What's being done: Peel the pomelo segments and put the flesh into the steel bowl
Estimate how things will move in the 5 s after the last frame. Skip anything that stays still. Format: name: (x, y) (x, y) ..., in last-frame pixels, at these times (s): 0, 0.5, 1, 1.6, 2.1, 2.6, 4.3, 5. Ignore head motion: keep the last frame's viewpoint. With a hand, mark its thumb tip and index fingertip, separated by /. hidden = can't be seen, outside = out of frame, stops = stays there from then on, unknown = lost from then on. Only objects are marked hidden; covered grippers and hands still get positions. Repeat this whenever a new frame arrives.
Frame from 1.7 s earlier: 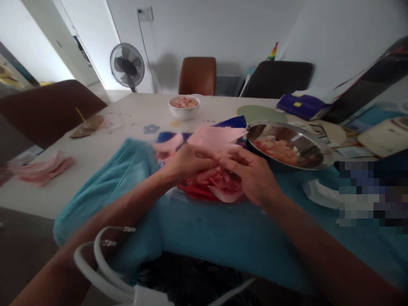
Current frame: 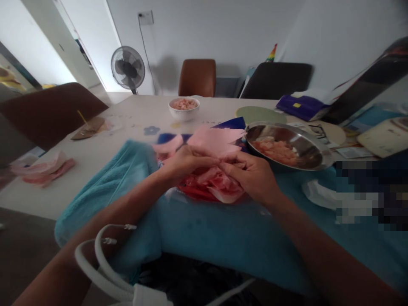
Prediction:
pink pomelo segment: (217, 160) (215, 157) (204, 155) (215, 156) (214, 155) (208, 154) (211, 152) (214, 152)
left hand: (221, 162)/(216, 164) (218, 159)/(212, 158) (219, 158)/(214, 155) (223, 158)/(216, 157) (222, 162)/(219, 160) (221, 159)/(218, 161) (224, 154)/(222, 157) (227, 153)/(220, 155)
right hand: (217, 162)/(220, 164) (227, 156)/(237, 162) (286, 120)/(298, 122) (224, 156)/(225, 156) (224, 161)/(230, 172) unknown

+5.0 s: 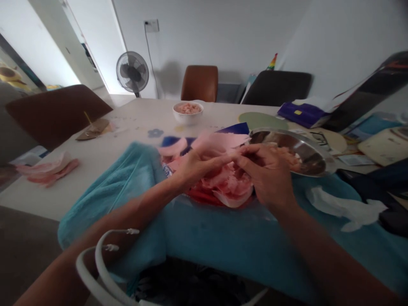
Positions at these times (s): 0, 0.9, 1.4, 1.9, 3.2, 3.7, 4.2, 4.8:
pink pomelo segment: (220, 156) (225, 159) (225, 160) (223, 161) (222, 163) (222, 160) (218, 163) (221, 165)
right hand: (230, 153)/(235, 156) (235, 148)/(235, 157) (240, 145)/(243, 159) (234, 153)/(236, 153) (228, 159)/(222, 158) (230, 157)/(230, 157) (290, 138)/(289, 134) (271, 139)/(268, 142)

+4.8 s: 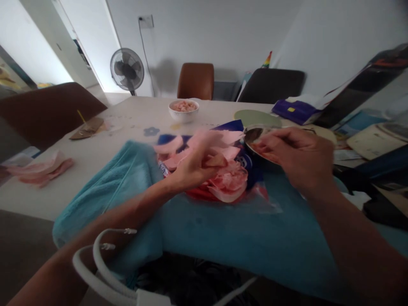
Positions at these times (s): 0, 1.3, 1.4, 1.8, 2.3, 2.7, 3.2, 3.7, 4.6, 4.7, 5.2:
left hand: (223, 171)/(228, 138) (225, 168)/(223, 160) (224, 171)/(225, 161) (223, 163)/(220, 164) (225, 167)/(226, 159) (225, 165)/(222, 165) (220, 161)/(217, 160) (230, 167)/(222, 160) (221, 166)/(220, 167) (218, 165)/(218, 166) (221, 163)/(216, 156)
right hand: (263, 134)/(260, 138) (227, 158)/(221, 161) (228, 157)/(225, 163) (229, 153)/(230, 156) (228, 164)/(226, 162) (228, 162)/(228, 166) (225, 163)/(228, 166) (223, 157)/(225, 164) (226, 160)/(228, 167) (226, 160)/(228, 166) (228, 158)/(232, 164)

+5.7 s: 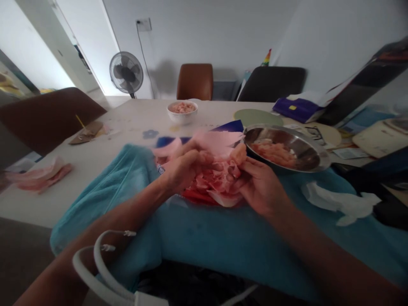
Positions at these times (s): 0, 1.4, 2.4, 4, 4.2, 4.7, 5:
pink pomelo segment: (207, 162) (207, 164) (218, 165) (213, 162) (214, 160) (222, 163) (221, 168)
left hand: (207, 160)/(206, 150) (219, 155)/(211, 159) (229, 166)/(222, 169) (227, 164)/(215, 163) (227, 162)/(216, 162) (228, 167)/(226, 168) (229, 171)/(230, 176)
right hand: (232, 158)/(236, 163) (238, 148)/(241, 162) (222, 166)/(226, 163) (260, 140)/(255, 140) (275, 129)/(266, 127) (233, 154)/(232, 158) (224, 163)/(227, 166)

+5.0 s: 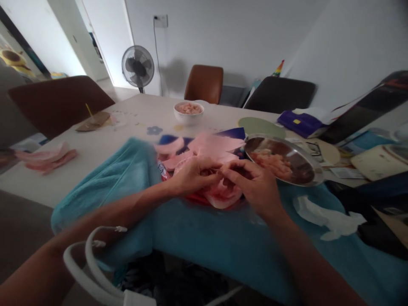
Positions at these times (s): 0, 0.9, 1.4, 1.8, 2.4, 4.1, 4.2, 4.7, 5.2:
pink pomelo segment: (218, 171) (222, 167) (222, 166) (222, 167) (217, 173) (221, 167) (222, 168) (224, 175) (223, 181)
left hand: (225, 174)/(226, 179) (224, 172)/(222, 179) (225, 171)/(215, 178) (225, 171)/(224, 176) (213, 179)/(214, 183) (220, 169)/(211, 178) (222, 171)/(215, 179) (226, 176)/(229, 174) (222, 181)/(225, 181)
right hand: (221, 166)/(224, 170) (230, 164)/(230, 163) unknown

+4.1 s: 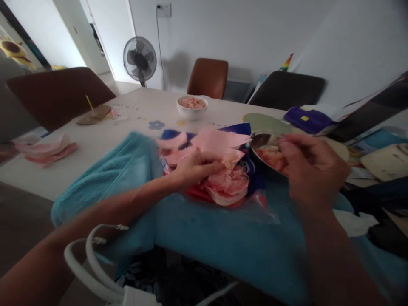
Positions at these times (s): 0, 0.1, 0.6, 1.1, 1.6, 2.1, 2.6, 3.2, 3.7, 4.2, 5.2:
pink pomelo segment: (226, 163) (227, 165) (230, 172) (229, 178) (227, 178) (224, 182) (222, 183) (221, 184) (218, 178) (221, 175) (221, 163)
left hand: (226, 165)/(215, 174) (227, 167)/(219, 176) (231, 173)/(234, 170) (228, 178)/(230, 178) (228, 179)/(228, 178) (223, 182)/(228, 184) (222, 183)/(225, 186) (220, 186)/(225, 185) (216, 180)/(217, 183) (222, 176)/(219, 177) (224, 165)/(220, 165)

